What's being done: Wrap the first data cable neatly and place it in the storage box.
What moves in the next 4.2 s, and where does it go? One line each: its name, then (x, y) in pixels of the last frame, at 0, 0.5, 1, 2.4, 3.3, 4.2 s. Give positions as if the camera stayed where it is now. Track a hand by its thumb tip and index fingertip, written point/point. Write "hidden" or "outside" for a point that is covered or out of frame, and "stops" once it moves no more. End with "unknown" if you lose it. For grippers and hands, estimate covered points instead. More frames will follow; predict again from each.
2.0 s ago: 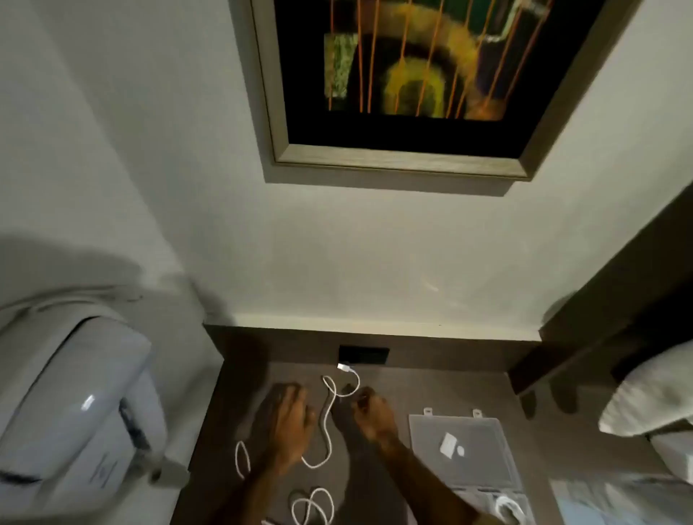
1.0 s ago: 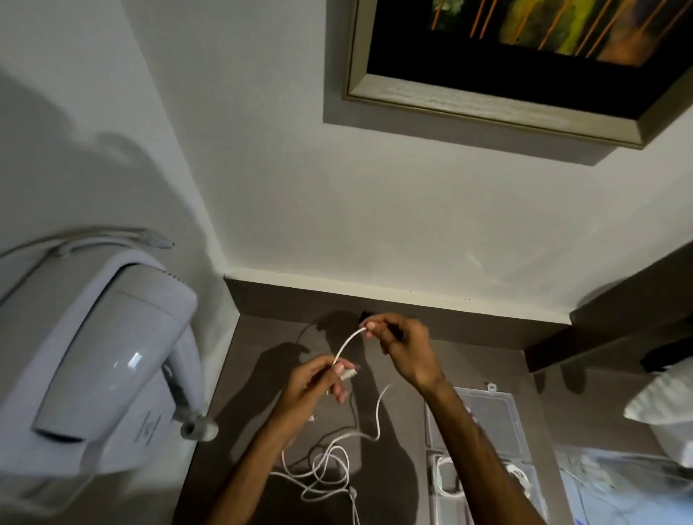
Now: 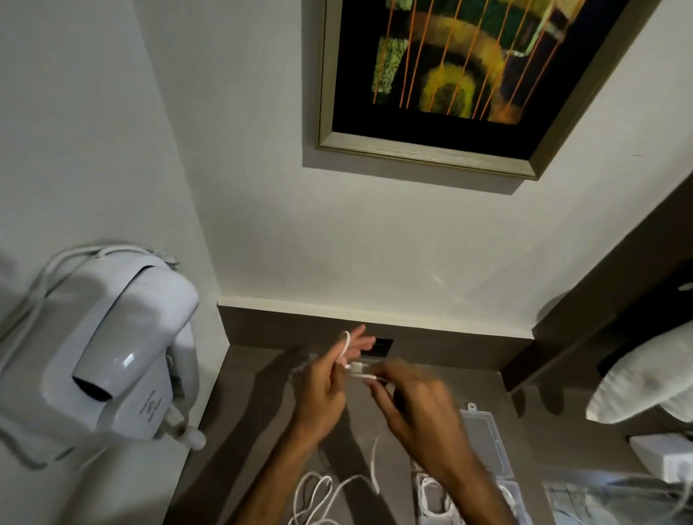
white data cable: (352, 363) (361, 360) (374, 387) (344, 353) (365, 373) (403, 405)
left hand: (349, 352)/(361, 327) (326, 324)/(378, 329) (363, 361)/(400, 371) (362, 340)/(368, 327) (355, 353)/(396, 371) (401, 400)/(416, 420)
right hand: (369, 385)/(362, 375) (353, 400)/(347, 417) (380, 376)/(382, 362) (355, 419)/(357, 415) (377, 417)/(370, 402) (421, 393)/(411, 381)

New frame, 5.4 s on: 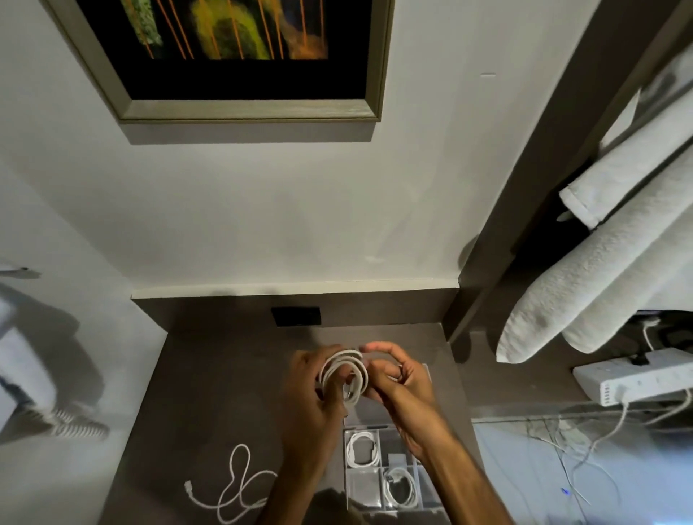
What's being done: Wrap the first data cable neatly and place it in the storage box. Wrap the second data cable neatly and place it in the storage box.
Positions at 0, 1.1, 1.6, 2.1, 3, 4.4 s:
white data cable: (343, 376) (378, 441) (361, 484) (361, 486) (363, 484) outside
white data cable: (236, 487) (236, 487) (236, 487) (236, 487) (236, 487) (224, 414)
left hand: (345, 363)/(344, 355) (369, 454)/(366, 431) (348, 488)/(351, 469) (359, 481)/(355, 469) (357, 498)/(358, 484) (164, 409)/(190, 406)
right hand: (362, 364)/(359, 351) (384, 452)/(393, 444) (382, 497)/(379, 486) (376, 498)/(374, 489) (368, 521)/(371, 501) (187, 377)/(183, 376)

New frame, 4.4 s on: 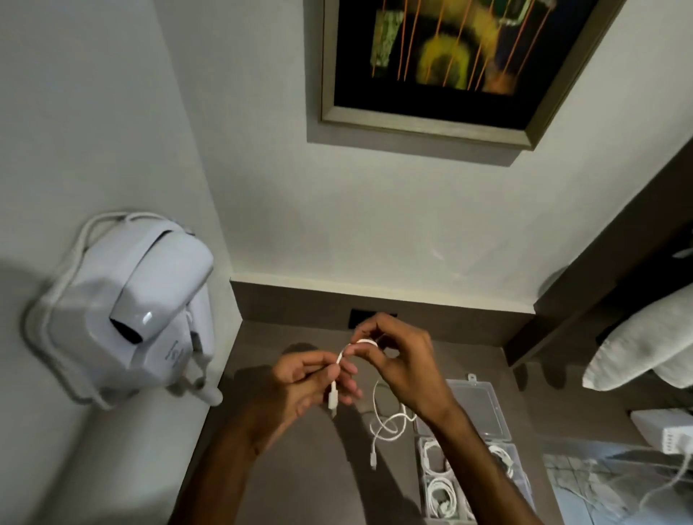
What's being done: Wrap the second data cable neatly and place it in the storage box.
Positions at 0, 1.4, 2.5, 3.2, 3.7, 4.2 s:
white data cable: (370, 384) (343, 313) (359, 314) (364, 318) (325, 301) (344, 302)
left hand: (339, 367)/(354, 370) (321, 309)/(334, 273) (298, 277)/(375, 297) (315, 297)/(385, 314) (314, 296)/(347, 273) (282, 277)/(360, 278)
right hand: (351, 344)/(354, 341) (350, 298)/(340, 294) (376, 280)/(370, 292) (390, 253)/(385, 260) (347, 335)/(350, 336) (345, 341)/(333, 340)

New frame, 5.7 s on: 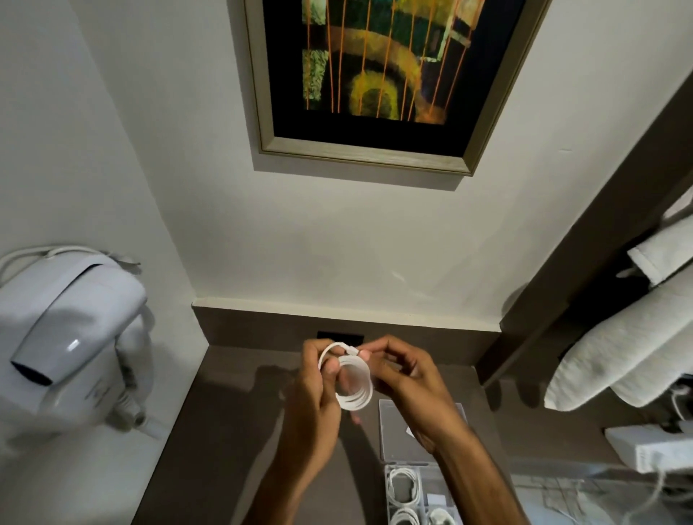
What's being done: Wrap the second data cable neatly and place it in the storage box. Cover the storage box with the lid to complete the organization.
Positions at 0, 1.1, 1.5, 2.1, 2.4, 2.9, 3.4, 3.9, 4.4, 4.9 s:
white data cable: (349, 378) (581, 394) (592, 402) (597, 406) (533, 436) (518, 436) (503, 437) (510, 417) stops
clear plastic storage box with hinged lid: (420, 463) (420, 463) (420, 463) (420, 463) (420, 463) (420, 463) (420, 463) (433, 469) (437, 468) (438, 472)
left hand: (330, 354)/(343, 352) (432, 409)/(431, 378) (436, 372)/(438, 376) (453, 404)/(448, 393) (436, 483)/(435, 473) (433, 489)/(441, 490) (432, 482)/(426, 479) (386, 448)/(386, 449) (368, 414)/(398, 424) (429, 515)/(402, 450)
right hand: (361, 355)/(356, 357) (447, 398)/(430, 394) (455, 401)/(446, 388) (474, 434)/(469, 420) (464, 481)/(463, 479) (455, 484)/(455, 475) (448, 510)/(447, 486) outside (493, 505)/(487, 508) outside/(478, 479)

